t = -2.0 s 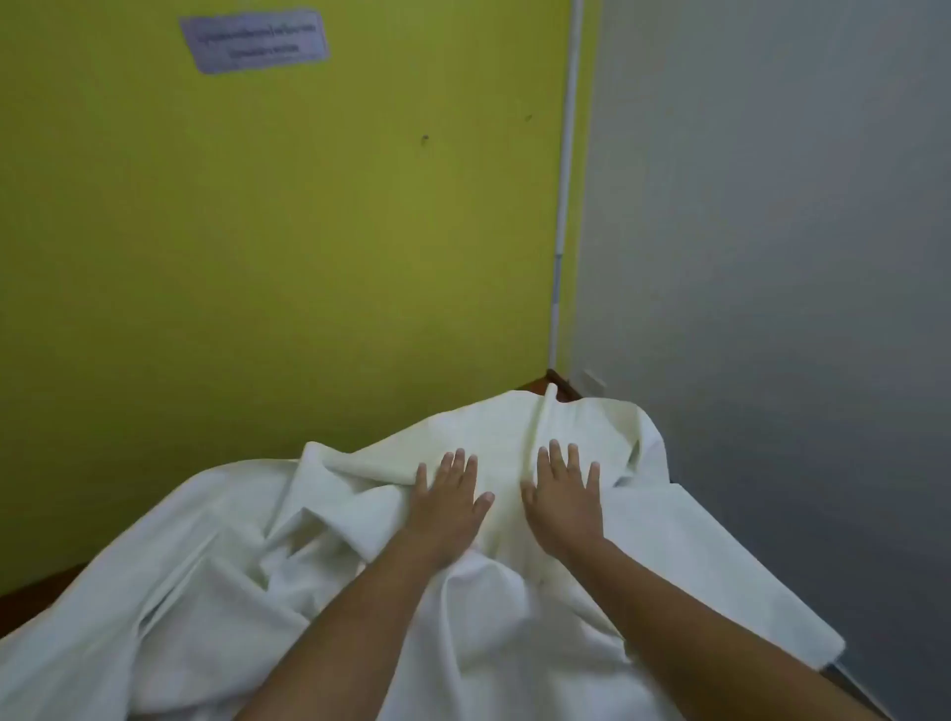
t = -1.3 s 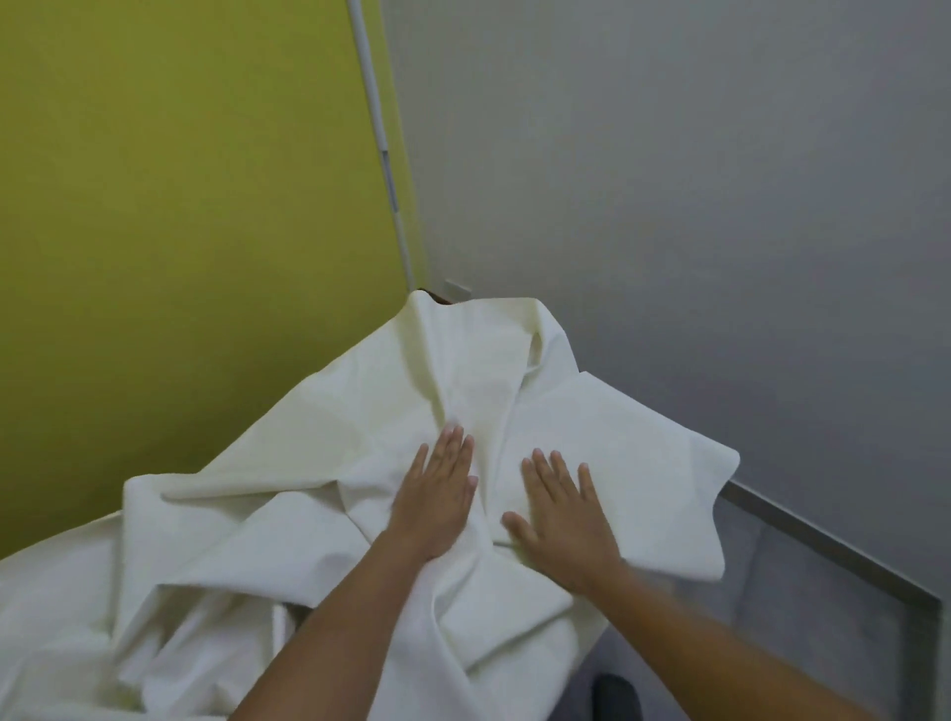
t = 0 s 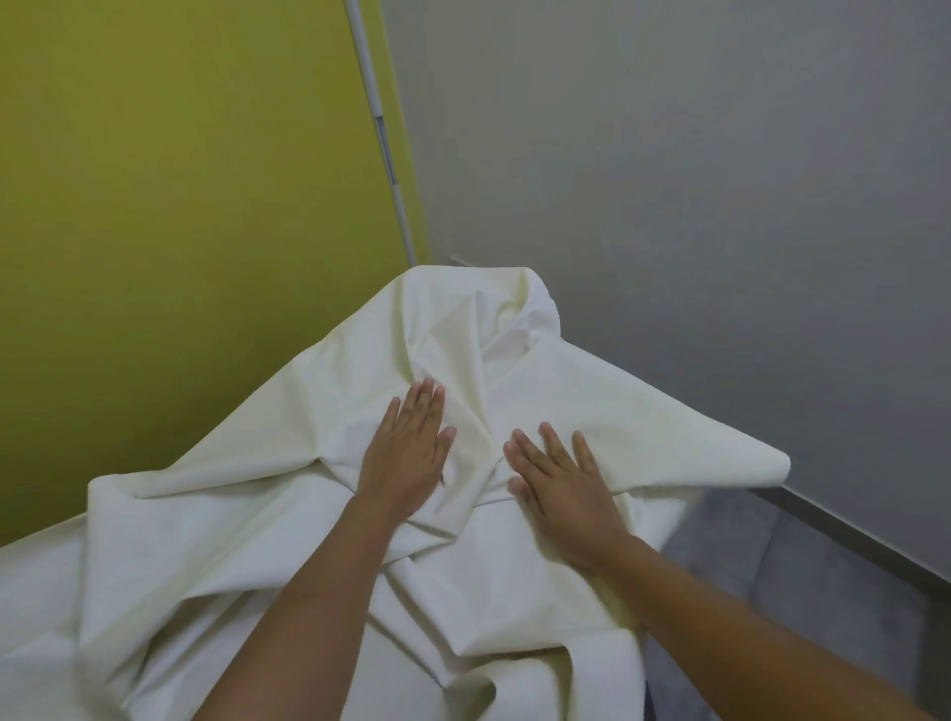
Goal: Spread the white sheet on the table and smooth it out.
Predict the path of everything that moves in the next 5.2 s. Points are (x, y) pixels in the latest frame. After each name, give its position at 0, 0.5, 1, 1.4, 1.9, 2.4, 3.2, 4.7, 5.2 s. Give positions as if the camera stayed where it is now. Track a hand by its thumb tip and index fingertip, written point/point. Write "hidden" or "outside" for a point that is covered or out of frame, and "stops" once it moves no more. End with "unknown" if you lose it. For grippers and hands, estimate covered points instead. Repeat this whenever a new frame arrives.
white sheet: (364, 535) (395, 551) (400, 554) (395, 551) (390, 553) (405, 547) (402, 546) (403, 515) (398, 489)
left hand: (445, 426)/(435, 382) (446, 451)/(442, 404) (422, 423)/(413, 380) (420, 427)/(406, 385) (431, 427)/(419, 392) (451, 414)/(424, 378) (457, 443)/(449, 405) (443, 340)/(435, 307) (461, 356)/(425, 325)
right hand: (516, 478)/(510, 441) (586, 475)/(575, 447) (646, 433)/(638, 400) (548, 470)/(546, 440) (659, 425)/(653, 422) (639, 410)/(640, 398) (699, 397)/(683, 404) (563, 443)/(590, 404) (522, 407)/(545, 371)

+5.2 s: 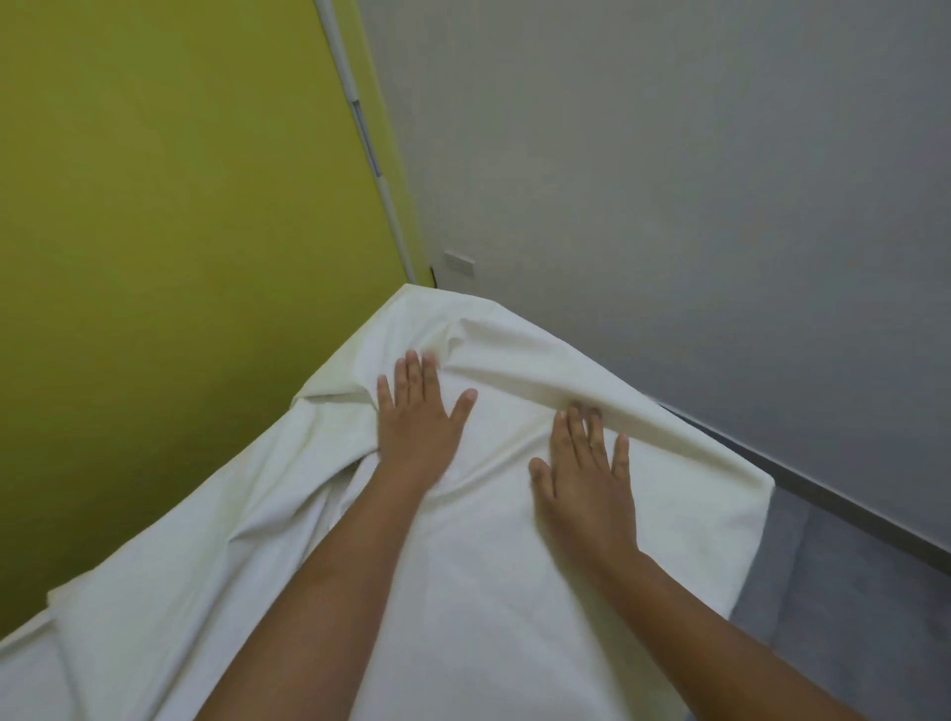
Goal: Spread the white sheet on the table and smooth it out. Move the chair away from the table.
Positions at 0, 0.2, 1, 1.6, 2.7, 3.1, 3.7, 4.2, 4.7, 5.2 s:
white sheet: (401, 565) (404, 558) (402, 558) (382, 593) (398, 580) (402, 590) (343, 647) outside outside outside
left hand: (466, 393)/(421, 355) (446, 346)/(408, 318) (401, 309)/(370, 284) (341, 409)/(312, 394) (381, 407)/(351, 370) (433, 392)/(408, 353) (373, 570)/(336, 531) outside outside outside
right hand: (543, 457)/(567, 408) (541, 459)/(562, 411) (537, 462)/(554, 414) (537, 464)/(554, 417) (531, 470)/(546, 420) (558, 447)/(580, 399) (508, 524)/(503, 465) (505, 712)/(462, 640) outside outside

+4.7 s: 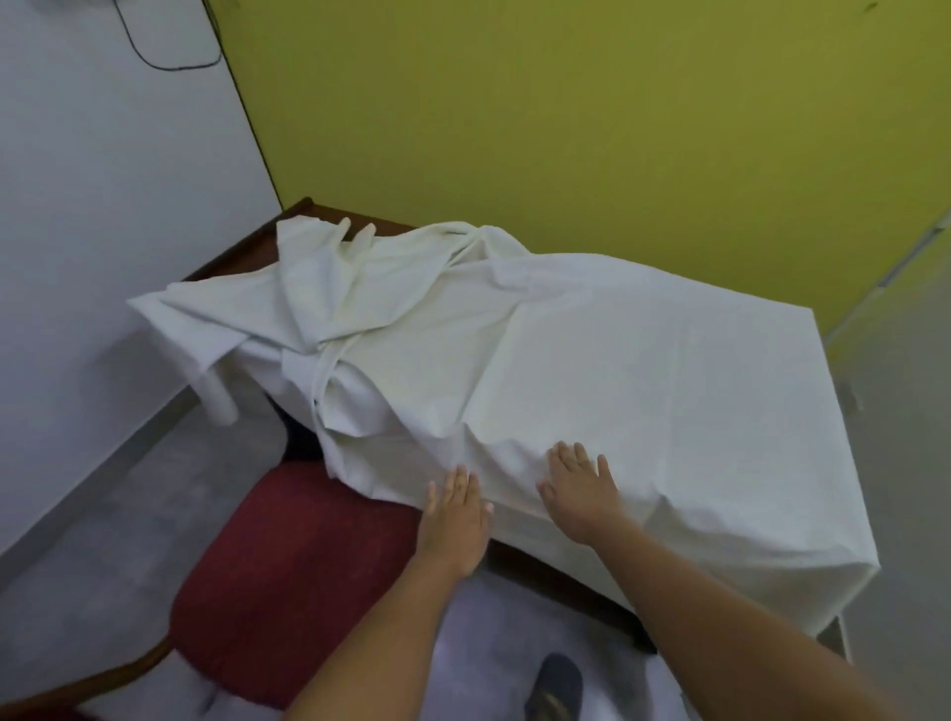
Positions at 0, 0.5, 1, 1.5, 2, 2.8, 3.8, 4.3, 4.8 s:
left hand: (484, 500)/(468, 467) (388, 675)/(367, 634) outside outside outside outside outside outside outside
right hand: (544, 477)/(554, 445) (430, 628)/(431, 582) outside outside outside outside outside outside outside/(37, 536)

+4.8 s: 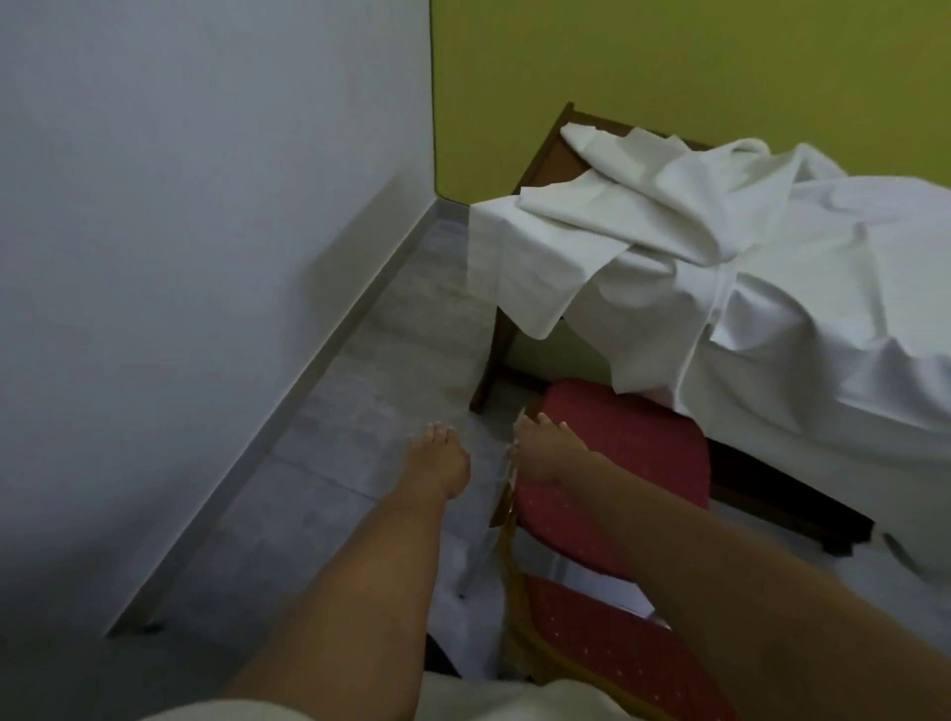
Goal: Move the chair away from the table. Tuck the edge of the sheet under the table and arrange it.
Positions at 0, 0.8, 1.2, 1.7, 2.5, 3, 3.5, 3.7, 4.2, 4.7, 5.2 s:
white sheet: (773, 297) (773, 297) (773, 297) (773, 297) (798, 242) (738, 222) (708, 208) (711, 204) (705, 218) (702, 199) (706, 209)
left hand: (461, 449)/(446, 425) (422, 347)/(423, 331) (436, 289)/(436, 275) (540, 191)/(546, 171) (663, 203)/(697, 188) (584, 148)/(601, 131) (573, 130)/(584, 120) (592, 123)/(592, 121) (612, 144)/(606, 127) (588, 111)/(589, 95) (593, 127)/(581, 111)
right hand: (510, 446)/(516, 429) (474, 375)/(491, 375) (478, 303)/(496, 306) (592, 197)/(615, 186) (740, 217)/(764, 222) (686, 198)/(714, 197) (659, 186)/(682, 187) (660, 186)/(683, 187) (658, 187)/(681, 186) (656, 189)/(679, 189) (643, 180)/(665, 186)

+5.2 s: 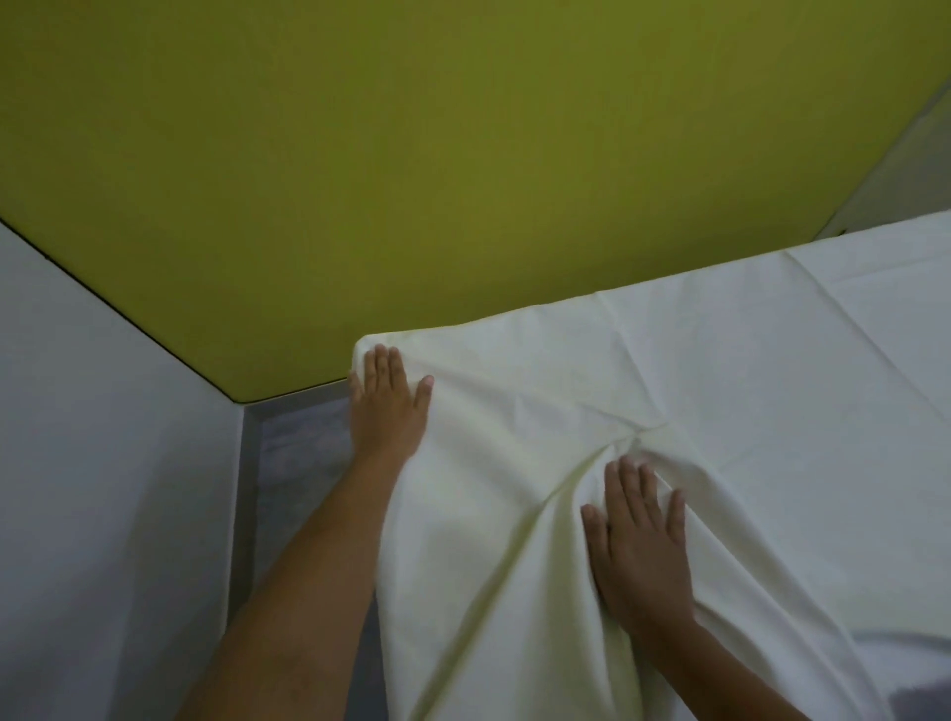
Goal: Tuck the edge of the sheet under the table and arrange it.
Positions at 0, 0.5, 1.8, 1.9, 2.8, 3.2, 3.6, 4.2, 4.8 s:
white sheet: (691, 453) (694, 493) (744, 581) (730, 562) (650, 536) (648, 536) (653, 541) (668, 531) (646, 488)
left hand: (423, 379)/(386, 351) (418, 499)/(394, 454) (421, 653)/(379, 602) (414, 640)/(366, 594) (324, 642)/(310, 611) outside/(386, 694) outside/(392, 694) (424, 574)/(391, 527) (373, 372)/(372, 338)
right hand: (594, 506)/(614, 459) (490, 663)/(514, 599) outside/(547, 673) (566, 679)/(581, 607) (566, 656)/(588, 578) (566, 658)/(587, 580) (561, 659)/(583, 583) outside/(526, 632) (359, 630)/(412, 580)

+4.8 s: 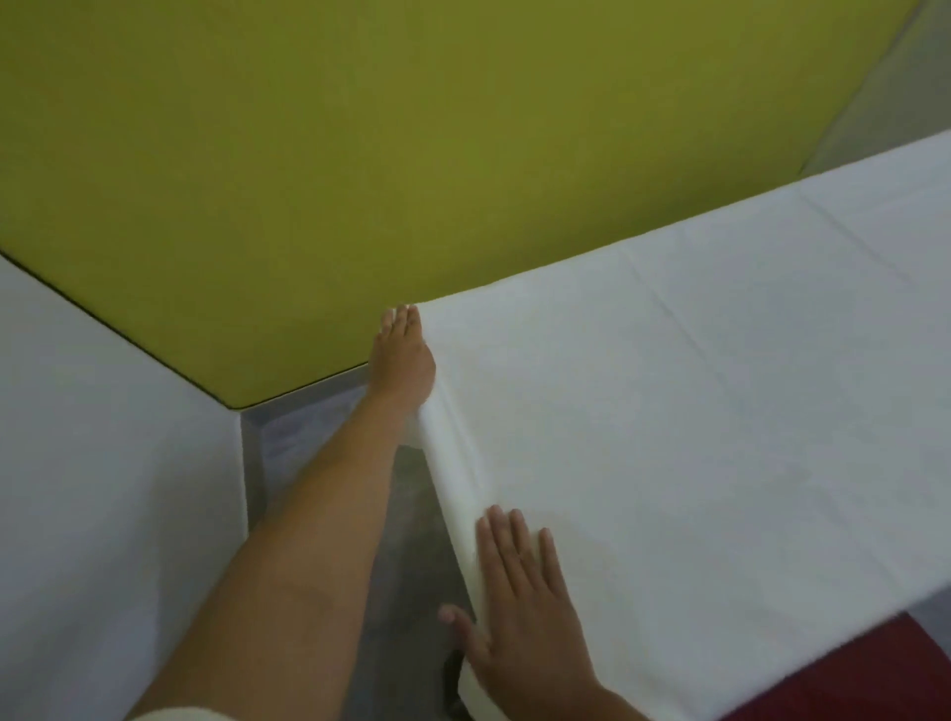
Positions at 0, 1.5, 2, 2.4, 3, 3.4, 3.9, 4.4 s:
white sheet: (713, 416) (691, 400) (631, 370) (588, 338) (569, 315) (571, 313) (572, 321) (544, 303)
left hand: (409, 340)/(401, 306) (373, 356)/(384, 336) (367, 341)/(384, 349) (391, 346)/(400, 336) (396, 344)/(395, 340) (392, 339)/(393, 345) (345, 337)/(339, 339) (378, 333)/(381, 338)
right hand: (455, 590)/(488, 539) (440, 509)/(484, 469) (409, 460)/(469, 449) (405, 353)/(449, 353) (408, 354)/(449, 355) stops

